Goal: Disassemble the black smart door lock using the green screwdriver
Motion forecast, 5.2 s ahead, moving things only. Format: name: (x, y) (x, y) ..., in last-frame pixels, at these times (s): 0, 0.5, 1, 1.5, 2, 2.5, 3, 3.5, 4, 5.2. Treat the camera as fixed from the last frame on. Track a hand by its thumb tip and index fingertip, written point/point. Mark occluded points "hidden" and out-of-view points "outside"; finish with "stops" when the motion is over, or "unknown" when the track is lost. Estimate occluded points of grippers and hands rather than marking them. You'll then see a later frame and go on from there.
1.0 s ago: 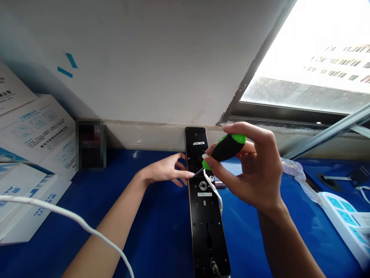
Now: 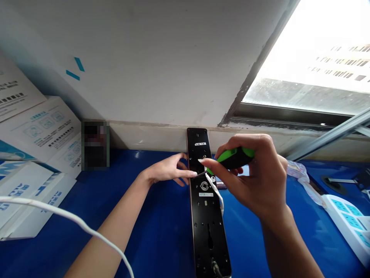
green and black screwdriver: (227, 161) (232, 163) (233, 163) (231, 165) (233, 164) (235, 161) (238, 164) (240, 163) (240, 164) (235, 165)
right hand: (210, 164)/(224, 152) (217, 163)/(227, 158) (218, 164)/(221, 155) (217, 168)/(219, 151) (219, 167)/(221, 148) (225, 169)/(224, 138) (228, 171)/(223, 140) (229, 170)/(223, 149) (230, 167)/(221, 142) (222, 166)/(217, 147)

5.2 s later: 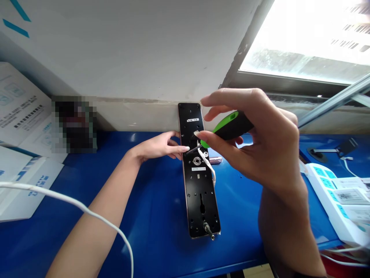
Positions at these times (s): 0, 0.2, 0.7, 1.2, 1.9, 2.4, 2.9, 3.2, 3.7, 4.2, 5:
green and black screwdriver: (224, 130) (222, 127) (223, 127) (224, 129) (221, 132) (239, 125) (261, 118) (287, 119) (326, 143) (336, 148) (275, 140)
small black screw: hidden hidden hidden hidden hidden (187, 152) (189, 151) (193, 145) hidden hidden hidden
left hand: (191, 149)/(187, 141) (191, 148)/(187, 140) (191, 148)/(187, 140) (190, 148)/(188, 141) (190, 150)/(186, 142) (177, 152)/(186, 144) (191, 155)/(194, 155) (193, 148)/(196, 151) (230, 163)/(236, 168) (236, 171)/(243, 176) (182, 162)/(185, 151)
right hand: (211, 135)/(203, 107) (216, 136)/(204, 89) (210, 133)/(204, 95) (204, 137)/(203, 100) (202, 145)/(197, 102) (229, 140)/(229, 79) (240, 135)/(260, 74) (264, 136)/(274, 85) (314, 150)/(301, 119) (328, 153)/(315, 118) (261, 151)/(259, 120)

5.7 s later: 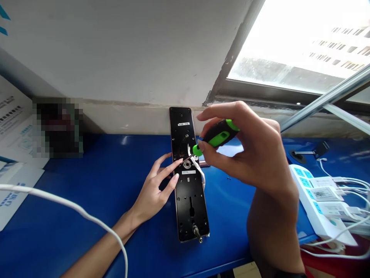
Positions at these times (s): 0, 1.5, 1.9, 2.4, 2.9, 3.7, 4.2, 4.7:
green and black screwdriver: (213, 139) (233, 157) (232, 153) (228, 154) (228, 158) (211, 138) (204, 136) (206, 135)
left hand: (176, 176)/(182, 160) (187, 177)/(180, 152) (188, 178)/(181, 153) (188, 179)/(181, 153) (188, 179)/(182, 153) (194, 163)/(196, 161) stops
right hand: (207, 146)/(199, 125) (209, 164)/(215, 162) (222, 163)/(209, 134) (220, 162)/(206, 138) (221, 167)/(207, 149) (243, 174)/(253, 103) unknown

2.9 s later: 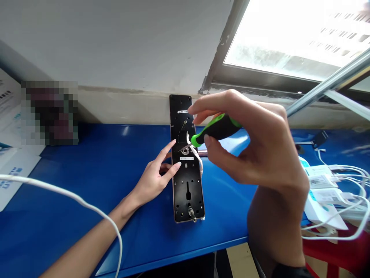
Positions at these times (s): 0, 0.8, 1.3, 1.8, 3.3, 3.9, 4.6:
green and black screwdriver: (213, 131) (204, 122) (197, 120) (199, 119) (210, 124) (204, 122) (207, 120)
left hand: (181, 164)/(176, 140) (187, 147)/(189, 145) (186, 147)/(187, 146) (187, 148)/(188, 145) (179, 164)/(176, 139) stops
right hand: (208, 143)/(190, 121) (230, 149)/(236, 67) unknown

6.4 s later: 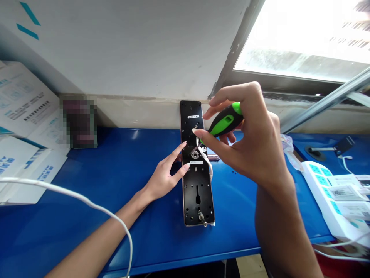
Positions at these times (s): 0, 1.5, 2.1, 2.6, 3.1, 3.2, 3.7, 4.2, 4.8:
green and black screwdriver: (221, 125) (226, 125) (309, 115) (329, 150) (320, 146) (318, 145) (296, 118) (241, 139) (243, 143)
small black screw: hidden (185, 161) hidden hidden (245, 169) (245, 169) hidden hidden hidden
left hand: (189, 166)/(186, 142) (184, 165)/(186, 163) (215, 170)/(218, 170) (227, 167)/(231, 176) (237, 159)/(238, 165) (238, 159)/(240, 161) (177, 157)/(180, 147) (193, 178)/(203, 163) (195, 179)/(205, 165)
right hand: (210, 135)/(211, 109) (217, 144)/(218, 107) (280, 133)/(296, 95) (312, 157)/(311, 136) unknown

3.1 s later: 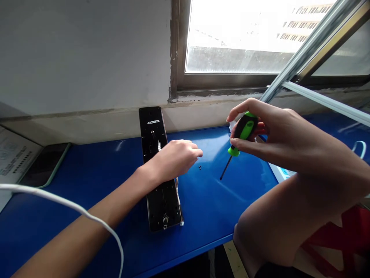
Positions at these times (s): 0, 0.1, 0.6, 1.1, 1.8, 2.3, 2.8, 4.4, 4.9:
green and black screwdriver: (237, 135) (235, 135) (183, 118) (161, 142) (161, 145) (167, 163) (170, 156) (175, 156) (177, 154)
smartphone in pale green case: (46, 165) (46, 165) (46, 165) (46, 165) (46, 165) (46, 165) (46, 165) (50, 168) (38, 154)
left hand: (194, 157)/(197, 162) (190, 158)/(194, 159) (137, 166)/(139, 155) (156, 184)/(164, 167) (159, 184)/(166, 168) (160, 184)/(165, 169) (160, 184)/(165, 170) (71, 158)/(45, 139) (61, 151)/(3, 126)

